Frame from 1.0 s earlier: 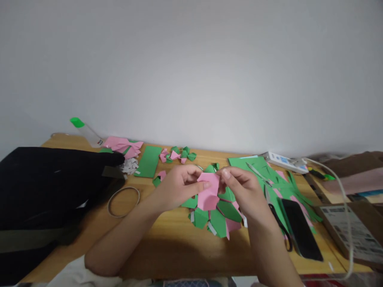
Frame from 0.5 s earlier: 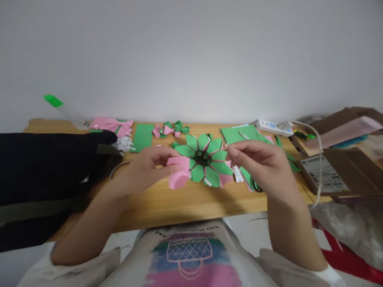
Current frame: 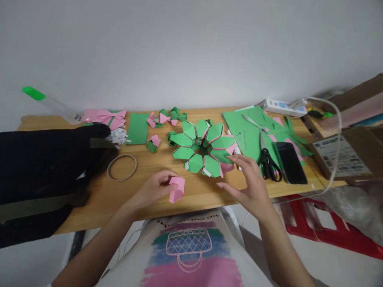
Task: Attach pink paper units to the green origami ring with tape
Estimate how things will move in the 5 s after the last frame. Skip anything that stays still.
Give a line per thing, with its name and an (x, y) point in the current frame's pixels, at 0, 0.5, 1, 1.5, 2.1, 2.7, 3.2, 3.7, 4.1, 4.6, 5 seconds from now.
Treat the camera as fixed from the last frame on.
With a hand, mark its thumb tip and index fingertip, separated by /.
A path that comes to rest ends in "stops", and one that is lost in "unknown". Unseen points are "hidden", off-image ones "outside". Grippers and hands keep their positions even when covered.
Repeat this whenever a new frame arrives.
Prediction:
left hand: (178, 185)/(177, 185) (175, 176)/(176, 177) (207, 177)/(205, 179) (209, 174)/(204, 184) (209, 171)/(203, 184) (207, 167)/(207, 174) (114, 124)/(114, 131) (175, 171)/(172, 178) (207, 178)/(209, 181) (210, 182)/(213, 169) (209, 178)/(212, 170)
right hand: (220, 181)/(227, 159) (215, 194)/(209, 194) (213, 176)/(209, 180) (213, 178)/(210, 184) (213, 180)/(210, 185) (215, 179)/(213, 184) (220, 178)/(220, 180) stops

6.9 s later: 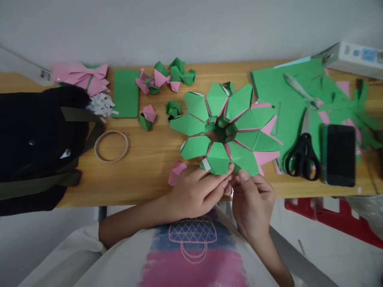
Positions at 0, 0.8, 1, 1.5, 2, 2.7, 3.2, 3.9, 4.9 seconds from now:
green and pink origami ring: (220, 131) (222, 131) (221, 131) (219, 133) (219, 135) (220, 134) (222, 135) (223, 137) (223, 139)
left hand: (225, 180)/(234, 168) (227, 184)/(236, 171) (225, 187)/(235, 169) (223, 197)/(237, 181) (237, 173)/(232, 188) (243, 173)/(234, 187) (250, 176)/(236, 189) (242, 178)/(230, 190) (163, 178)/(166, 180)
right hand: (241, 170)/(236, 184) (240, 167)/(239, 187) (238, 168)/(240, 190) (240, 169)/(237, 187) (240, 171)/(237, 184) (241, 174)/(236, 189) (248, 177)/(241, 188) (240, 186)/(242, 183) (250, 190)/(234, 190)

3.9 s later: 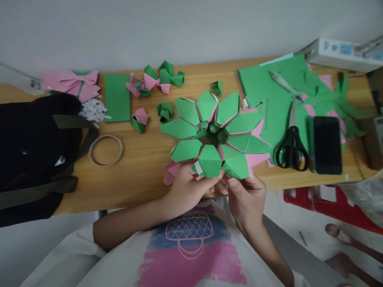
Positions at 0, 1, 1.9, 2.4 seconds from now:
green and pink origami ring: (212, 135) (210, 142) (207, 145) (207, 145)
thin tape roll: (106, 151) (106, 151) (177, 229) (191, 219)
left hand: (231, 172)/(221, 184) (157, 177)/(161, 180) (152, 262)/(170, 246) (163, 233)/(174, 237)
right hand: (229, 179)/(231, 176) (241, 183)/(227, 185) (186, 228)/(162, 219) (202, 217)/(186, 203)

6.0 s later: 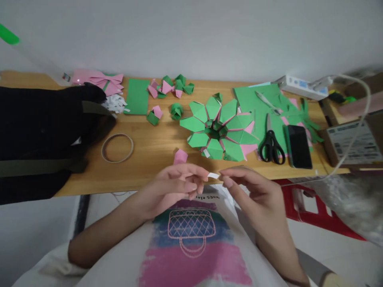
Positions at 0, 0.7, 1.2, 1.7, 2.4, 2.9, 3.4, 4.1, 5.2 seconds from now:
small piece of white tape: (214, 175) (245, 184) (266, 140) (262, 139) (262, 142) (262, 139) (253, 125) (231, 156) (230, 157)
left hand: (197, 188)/(209, 177) (214, 169)/(217, 165) (224, 158)/(236, 163) (225, 158)/(232, 160) (231, 152)/(229, 157) (236, 152)/(228, 159) (237, 154)/(225, 154) (238, 153)/(228, 157) (233, 161)/(225, 162)
right hand: (226, 180)/(223, 177) (244, 182)/(245, 187) (239, 167)/(268, 141) (238, 163)/(265, 139) (236, 164)/(264, 141) (234, 162)/(263, 137) (231, 155)/(253, 128) (232, 156)/(235, 160) (230, 157)/(235, 166)

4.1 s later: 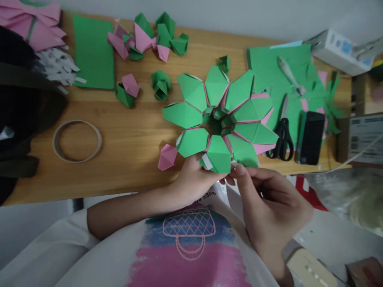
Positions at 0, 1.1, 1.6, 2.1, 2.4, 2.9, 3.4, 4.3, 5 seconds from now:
green and pink origami ring: (218, 121) (219, 121) (218, 122) (219, 121) (221, 123) (223, 125) stops
left hand: (245, 166)/(229, 166) (235, 169)/(224, 169) (235, 170)/(231, 168) (231, 167)/(230, 165) (241, 168)/(229, 169) (240, 170)/(231, 172) (239, 167)/(233, 172) (237, 165)/(230, 173) (238, 165)/(232, 176)
right hand: (236, 167)/(239, 172) (232, 164)/(236, 174) (236, 163)/(250, 189) (236, 164)/(249, 189) (235, 167)/(250, 193) (238, 170)/(245, 201) (238, 169)/(238, 195) (242, 173)/(237, 197) (237, 172)/(234, 184)

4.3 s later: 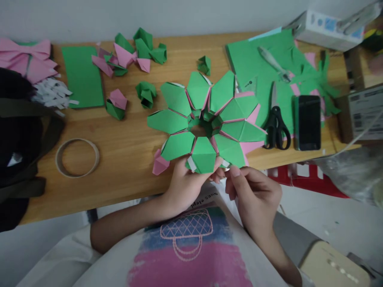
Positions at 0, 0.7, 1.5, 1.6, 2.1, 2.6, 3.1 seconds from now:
right hand: (231, 167)/(230, 192) (226, 168)/(225, 180) (224, 164)/(225, 174) (223, 165)/(223, 175) (219, 167)/(221, 178) stops

